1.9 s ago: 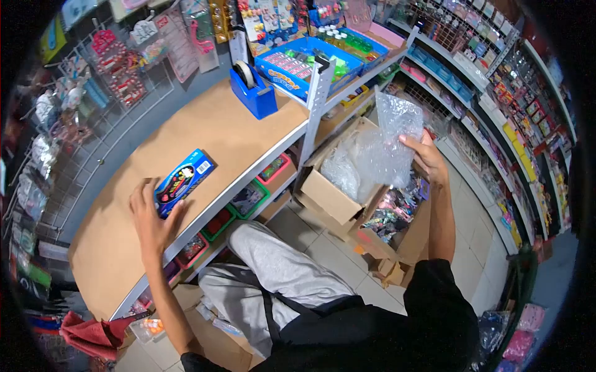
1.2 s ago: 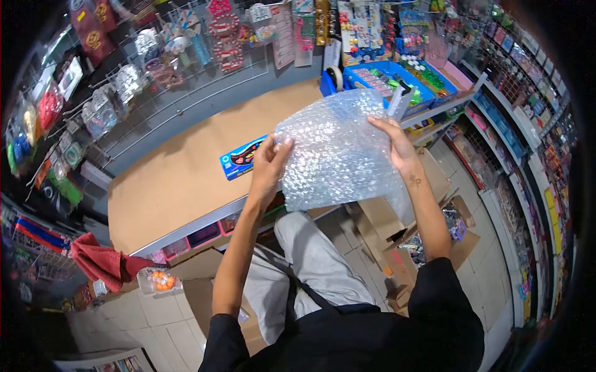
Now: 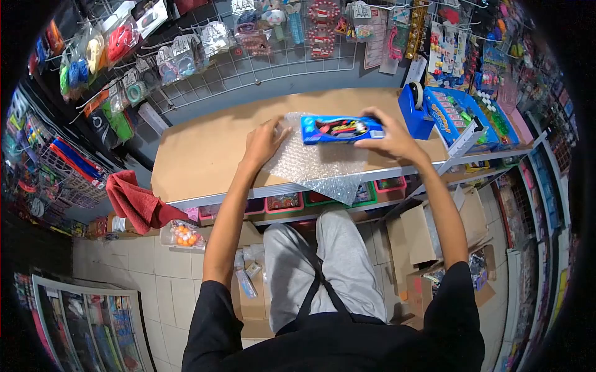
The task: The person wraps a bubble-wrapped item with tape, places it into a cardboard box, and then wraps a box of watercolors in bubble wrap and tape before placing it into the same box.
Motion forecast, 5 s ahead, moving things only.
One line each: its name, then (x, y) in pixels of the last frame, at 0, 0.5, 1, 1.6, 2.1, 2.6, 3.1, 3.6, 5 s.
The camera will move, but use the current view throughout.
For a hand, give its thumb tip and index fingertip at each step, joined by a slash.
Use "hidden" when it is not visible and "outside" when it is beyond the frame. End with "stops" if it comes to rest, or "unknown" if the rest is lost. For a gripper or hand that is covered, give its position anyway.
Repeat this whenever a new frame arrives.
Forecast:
blue watercolor box: (342, 130) (320, 152) (318, 149) (319, 149) (319, 149) (318, 148) (318, 148) (306, 150) (315, 154)
left hand: (287, 129)/(279, 120) (282, 171)/(277, 141) (286, 171)/(278, 134) (293, 166)/(288, 136) (294, 168)/(287, 135) (296, 168)/(291, 140) (295, 169)/(288, 139) (291, 168)/(281, 135) (290, 157)/(281, 140)
right hand: (358, 147)/(362, 119) (336, 168)/(336, 136) (350, 163)/(350, 122) (355, 165)/(356, 134) (361, 144)/(365, 124) (360, 143)/(368, 135) (353, 125)/(358, 116) (317, 178)/(310, 145) (331, 146)/(339, 142)

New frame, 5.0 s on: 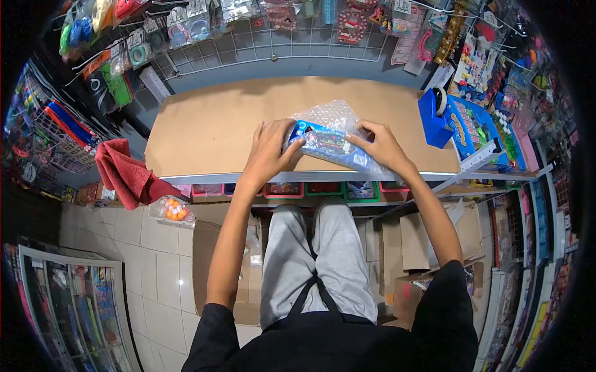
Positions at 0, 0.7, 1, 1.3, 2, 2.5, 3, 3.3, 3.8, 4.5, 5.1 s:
blue watercolor box: (328, 144) (333, 145) (330, 143) (327, 133) (330, 138) (331, 139) (335, 138) stops
clear bubble wrap sheet: (331, 139) (330, 145) (327, 158) (328, 148) (331, 143) (331, 132) stops
left hand: (302, 144)/(294, 123) (293, 161)/(295, 148) (289, 174)/(293, 166) (299, 174)/(304, 166) (300, 169)/(303, 161) (309, 135)/(306, 128) (314, 131)/(309, 120) (324, 133)/(314, 119) (324, 136)/(315, 116) (327, 138)/(335, 123) (325, 135)/(330, 121)
right hand: (348, 138)/(355, 135) (359, 172)/(362, 136) (358, 173)/(362, 133) (358, 154)/(354, 118) (360, 163)/(361, 122) (355, 136)/(357, 130) (352, 133)/(355, 124) (352, 131)/(349, 116) (345, 125)/(341, 122) (342, 125)/(340, 121) (325, 106)/(336, 106)

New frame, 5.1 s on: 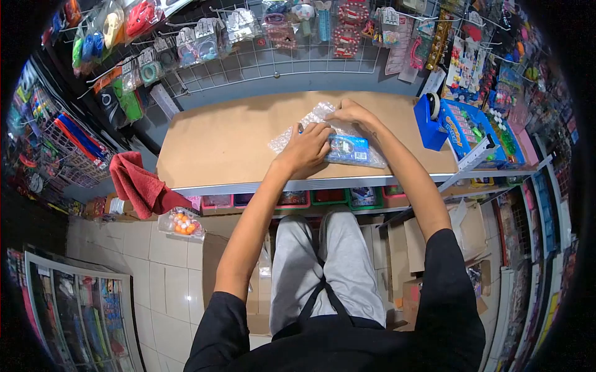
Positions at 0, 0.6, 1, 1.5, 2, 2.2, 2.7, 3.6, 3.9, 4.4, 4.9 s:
blue watercolor box: (339, 147) (337, 147) (327, 145) (329, 143) (320, 143) (318, 142) (312, 136) (319, 151) (316, 151) (323, 153) (323, 145)
clear bubble wrap sheet: (335, 141) (336, 144) (328, 145) (329, 145) (318, 144) (315, 142) (308, 134) (321, 155) (319, 158) (323, 155) (323, 147)
left hand: (327, 145)/(331, 132) (330, 151)/(328, 138) (325, 160)/(315, 140) (321, 168)/(322, 161) (320, 164)/(323, 155) (318, 165)/(321, 153) (316, 154)/(317, 152) (306, 150)/(320, 153) (305, 144)/(317, 148) (316, 145)/(325, 154) (322, 138)/(324, 147)
right hand: (326, 118)/(337, 118) (333, 133)/(339, 124) (332, 157)/(334, 150) (334, 165)/(335, 157) (331, 163)/(330, 143) (331, 161)/(325, 137) (324, 157)/(325, 129) (358, 157)/(351, 143) (363, 188)/(354, 173) (353, 189)/(349, 181) (346, 181)/(344, 172)

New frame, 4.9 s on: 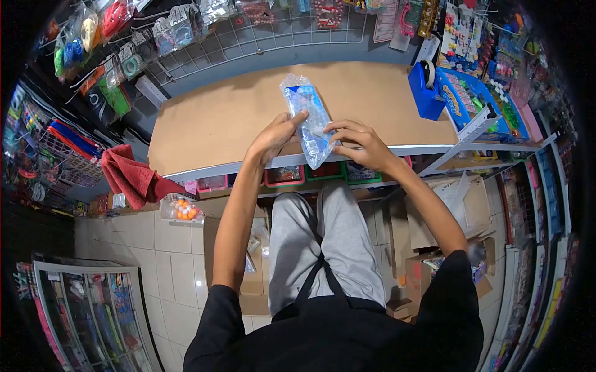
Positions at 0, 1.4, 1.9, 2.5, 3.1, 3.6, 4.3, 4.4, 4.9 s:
blue watercolor box: (308, 118) (307, 114) (306, 115) (313, 119) (310, 121) (321, 122) stops
clear bubble wrap sheet: (308, 120) (307, 115) (307, 119) (314, 120) (307, 120) (321, 123) stops
left hand: (307, 110)/(311, 120) (307, 113)/(311, 123) (301, 107)/(310, 115) (306, 117)/(312, 114) (320, 128)/(321, 124) (314, 127)/(311, 108) (318, 114)/(316, 105) (317, 114)/(315, 106) (313, 117)/(315, 109)
right hand: (334, 154)/(331, 144) (308, 147)/(311, 128) (340, 161)/(336, 132) (340, 124)/(342, 106) (335, 149)/(322, 120) (338, 133)/(327, 115) (328, 112)/(327, 105) (329, 115)/(327, 105) (340, 122)/(329, 110)

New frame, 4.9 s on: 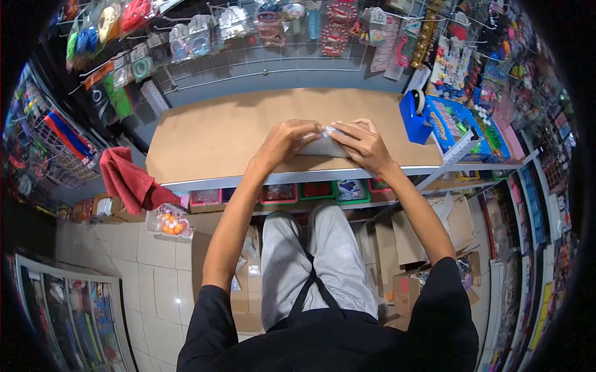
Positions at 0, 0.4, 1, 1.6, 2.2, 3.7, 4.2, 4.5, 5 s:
blue watercolor box: (322, 142) (329, 133) (323, 131) (321, 131) (322, 132) (331, 127) stops
clear bubble wrap sheet: (322, 143) (335, 133) (327, 131) (326, 130) (326, 131) (335, 126) stops
left hand: (317, 137)/(319, 131) (315, 125)/(315, 120) (307, 121)/(307, 118) (307, 121)/(307, 118) (306, 121)/(306, 119) (322, 136)/(323, 128) (321, 140)/(328, 128) (320, 141)/(328, 130) (314, 136)/(320, 126)
right hand: (340, 144)/(332, 132) (423, 108)/(423, 107) (426, 118)/(428, 122) (428, 126)/(431, 133) (426, 129)/(427, 132) (338, 145)/(333, 129) (338, 128)/(335, 143) (337, 128)/(335, 138) (329, 129)/(346, 141)

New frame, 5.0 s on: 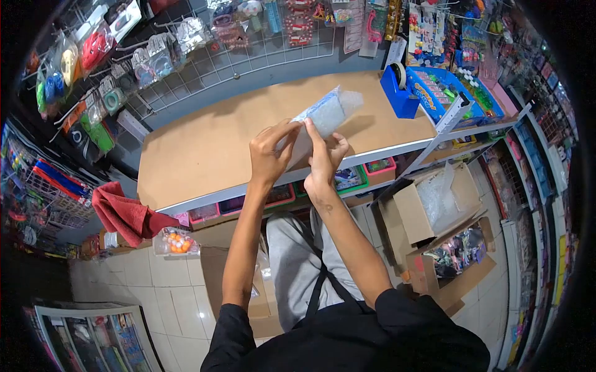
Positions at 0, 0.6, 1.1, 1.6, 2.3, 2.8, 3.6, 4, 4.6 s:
blue watercolor box: (315, 123) (307, 131) (295, 140) stops
clear bubble wrap sheet: (318, 121) (308, 136) (295, 146) (295, 145) (294, 145) (294, 145) (294, 141) (294, 135) (295, 136)
left hand: (294, 134)/(298, 122) (282, 128)/(284, 110) (276, 149)/(284, 137) (276, 183)/(280, 172) (275, 182)/(277, 174) (277, 182)/(280, 176) (284, 179)/(288, 169) (290, 172)/(286, 162) (291, 167)/(288, 158)
right hand: (309, 122)/(330, 131) (302, 132)/(299, 115) (318, 160)/(313, 149) (314, 180)/(309, 174) (312, 181)/(307, 175) (312, 182)/(308, 175) (314, 177)/(311, 170) (312, 172)/(315, 165) (308, 170)/(312, 165)

